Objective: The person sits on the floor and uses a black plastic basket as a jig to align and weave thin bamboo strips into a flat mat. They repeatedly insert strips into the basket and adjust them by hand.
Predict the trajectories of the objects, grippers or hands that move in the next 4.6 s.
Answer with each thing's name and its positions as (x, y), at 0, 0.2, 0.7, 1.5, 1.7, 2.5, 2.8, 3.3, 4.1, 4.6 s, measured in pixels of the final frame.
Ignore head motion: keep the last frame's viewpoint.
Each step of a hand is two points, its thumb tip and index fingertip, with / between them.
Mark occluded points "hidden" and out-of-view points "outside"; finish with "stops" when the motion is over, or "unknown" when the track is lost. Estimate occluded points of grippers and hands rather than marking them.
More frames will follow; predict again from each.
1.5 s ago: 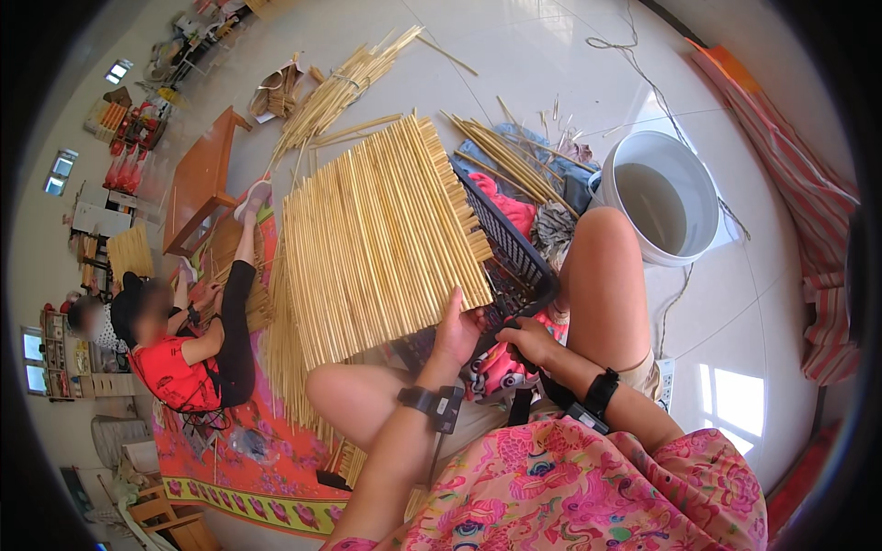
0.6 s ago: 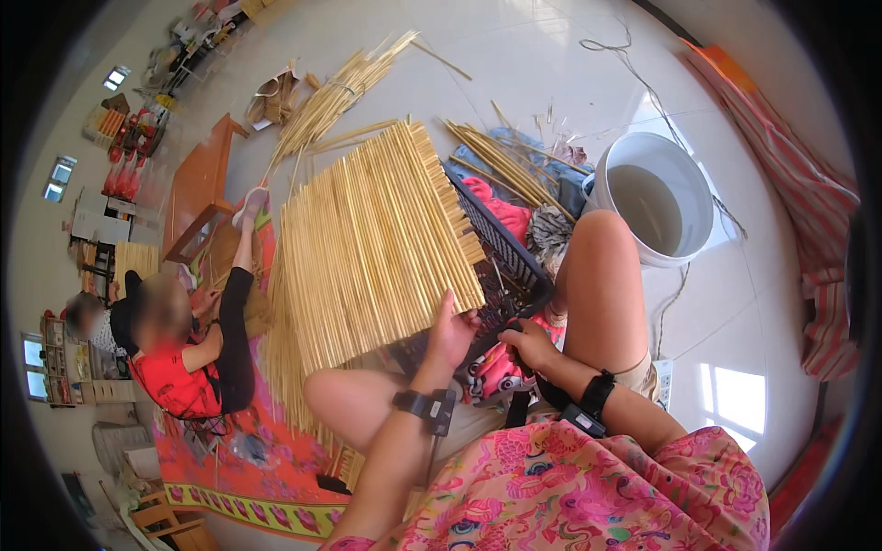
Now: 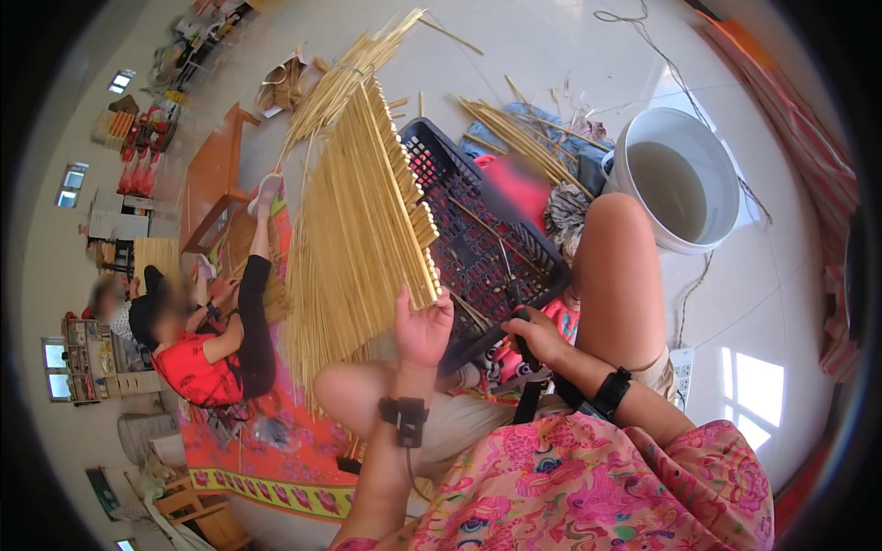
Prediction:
woven bamboo strip mat: (361, 227) (368, 228) (380, 238) (394, 229) stops
left hand: (401, 284)/(422, 268) (411, 283)/(430, 267) (457, 283)/(470, 272) (471, 280)/(485, 274) stops
right hand: (505, 323)/(508, 327) (507, 322)/(509, 328) (509, 317)/(513, 324) (517, 323)/(521, 332) (514, 323)/(519, 332) (514, 321)/(519, 330) (518, 322)/(525, 327) (520, 321)/(527, 325) (511, 318)/(518, 329) (511, 318)/(518, 329)

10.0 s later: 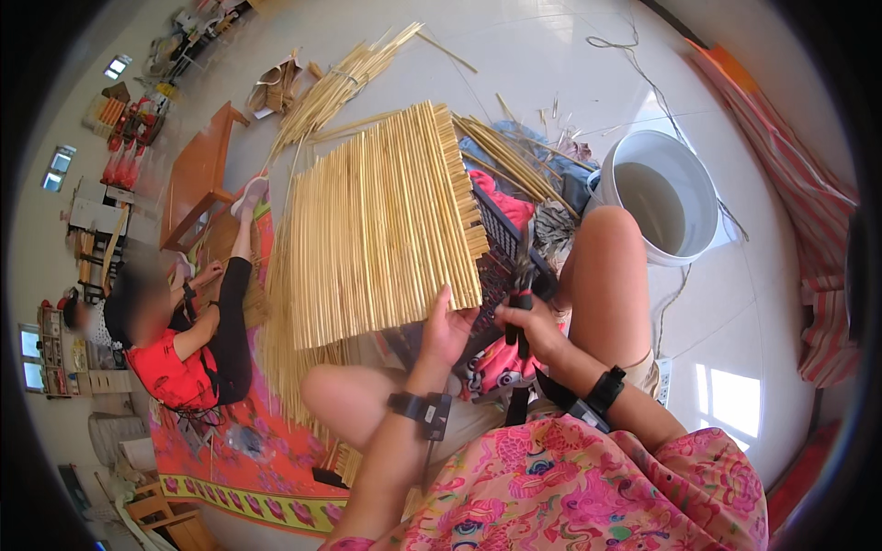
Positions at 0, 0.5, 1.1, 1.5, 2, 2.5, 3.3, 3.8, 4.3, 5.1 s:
black-handled shears: (521, 289) (507, 247) (510, 250) (508, 248) (510, 244) (504, 253) (514, 318) (504, 314) stops
right hand: (499, 309)/(504, 310) (481, 264)/(485, 265) (483, 261)/(482, 259) (483, 263)/(485, 263) (485, 260)/(477, 255) (482, 263)/(468, 259) (498, 331)/(508, 343) (490, 329)/(503, 339) (498, 327)/(516, 325) (490, 331)/(502, 337)

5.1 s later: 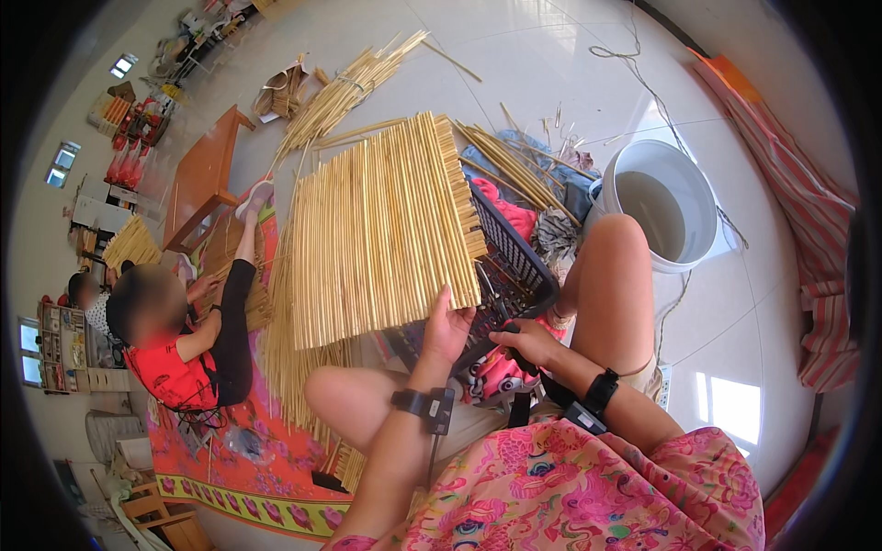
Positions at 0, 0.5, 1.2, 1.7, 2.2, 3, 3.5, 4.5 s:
black-handled shears: (506, 321) (501, 319) (502, 319) (502, 319) (507, 316) (511, 249) (503, 249) (503, 262)
right hand: (492, 336)/(503, 342) (487, 333)/(498, 340) (490, 335)/(507, 332) (488, 333)/(497, 338) (495, 329)/(508, 336) (486, 262)/(485, 262) (477, 263)/(474, 262) (483, 280)/(483, 274)

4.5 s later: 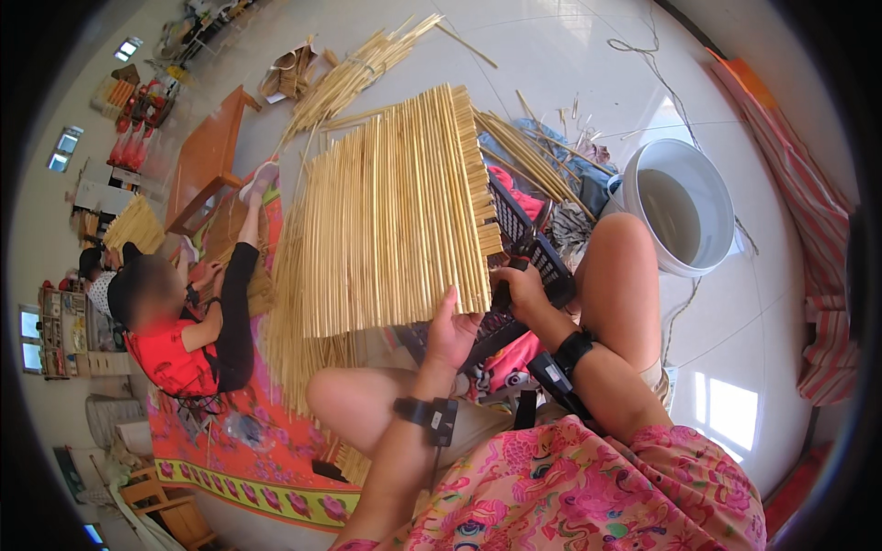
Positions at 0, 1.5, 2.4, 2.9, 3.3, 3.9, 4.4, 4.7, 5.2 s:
black-handled shears: (518, 256) (521, 303) (528, 304) (521, 305) (516, 299) (517, 298) (516, 298) (517, 299) (528, 301)
left hand: (450, 288)/(464, 278) (466, 277)/(479, 273) (469, 277)/(482, 273) (462, 275)/(477, 271) stops
right hand: (497, 274)/(496, 267) (505, 314)/(515, 331) (513, 312)/(523, 324) (506, 320)/(518, 329) (501, 312)/(511, 326) (502, 312)/(511, 328) (502, 312)/(511, 324) (502, 313)/(512, 327) (511, 311)/(521, 322)

